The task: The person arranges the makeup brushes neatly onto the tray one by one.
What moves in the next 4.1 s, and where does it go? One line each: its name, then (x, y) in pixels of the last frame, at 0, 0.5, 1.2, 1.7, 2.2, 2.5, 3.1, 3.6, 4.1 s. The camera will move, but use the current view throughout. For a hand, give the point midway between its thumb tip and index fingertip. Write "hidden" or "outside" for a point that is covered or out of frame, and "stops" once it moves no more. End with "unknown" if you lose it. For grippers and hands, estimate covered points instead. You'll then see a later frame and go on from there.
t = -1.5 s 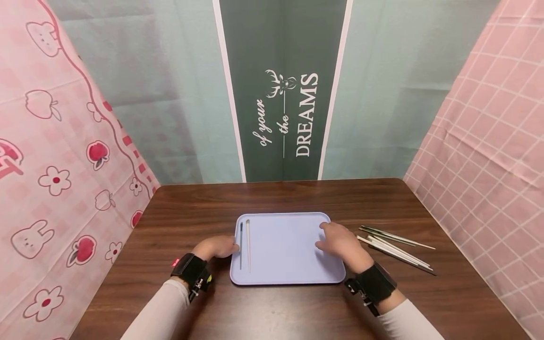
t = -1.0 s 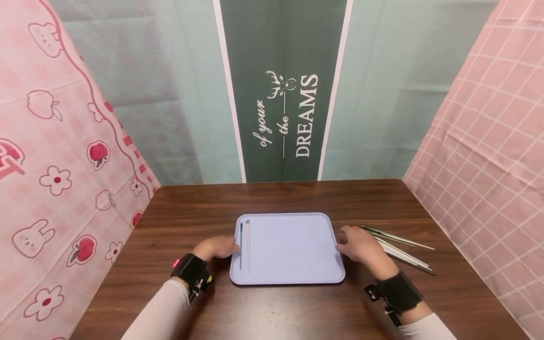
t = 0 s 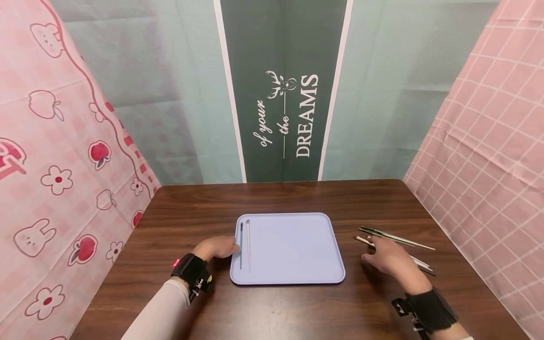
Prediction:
right hand: (375, 251) (384, 258) (389, 258) (397, 260) (399, 259) (398, 258) (394, 258) (384, 253) (375, 248)

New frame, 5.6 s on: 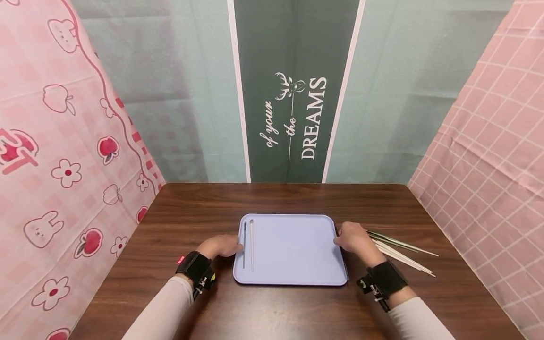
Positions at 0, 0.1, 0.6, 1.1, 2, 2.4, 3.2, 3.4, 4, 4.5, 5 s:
dark navy makeup brush: (343, 253) (340, 251) (327, 249) (313, 247) (291, 245) (282, 245) (270, 246) (266, 247) (263, 246) stops
right hand: (349, 243) (347, 242) (334, 240) (321, 237) (297, 236) (287, 235) (273, 236) (270, 238) (267, 237) stops

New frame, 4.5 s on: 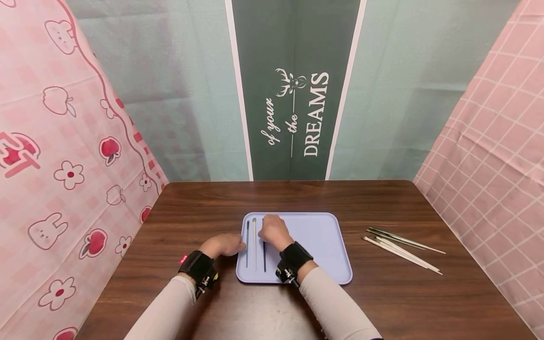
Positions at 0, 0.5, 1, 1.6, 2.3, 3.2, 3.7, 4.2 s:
right hand: (269, 235) (268, 236) (269, 236) (277, 235) (298, 231) (332, 237) (348, 240) (363, 245)

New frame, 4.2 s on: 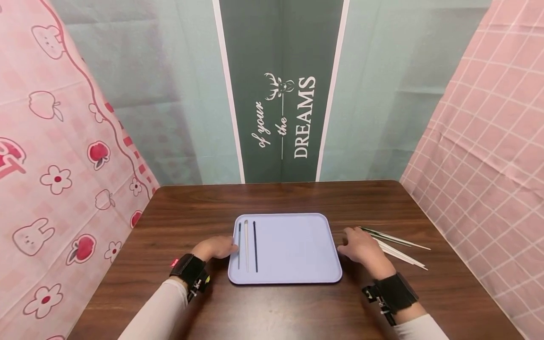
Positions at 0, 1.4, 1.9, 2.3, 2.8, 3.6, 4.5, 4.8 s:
white makeup brush: (391, 253) (391, 253) (383, 255) (383, 254) (380, 253) (363, 249) (331, 245) (321, 246)
right hand: (351, 243) (376, 252) (381, 250) (382, 249) (379, 249) (363, 244) (337, 239) (327, 238)

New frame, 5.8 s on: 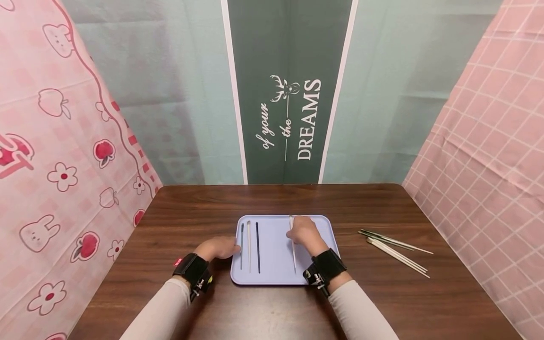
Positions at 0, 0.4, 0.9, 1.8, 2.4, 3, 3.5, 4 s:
white makeup brush: (293, 245) (285, 246) (274, 246) (268, 247) stops
right hand: (297, 239) (290, 239) (279, 240) (274, 242) stops

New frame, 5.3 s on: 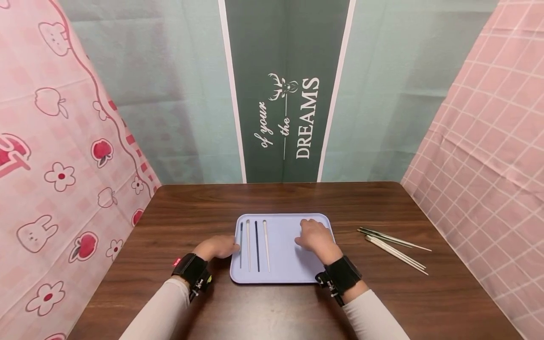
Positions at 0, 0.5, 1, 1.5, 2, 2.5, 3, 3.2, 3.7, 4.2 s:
right hand: (306, 236) (318, 237) (334, 240) (348, 245) (365, 249) (375, 251) (383, 255) (385, 258) (390, 259) (399, 257)

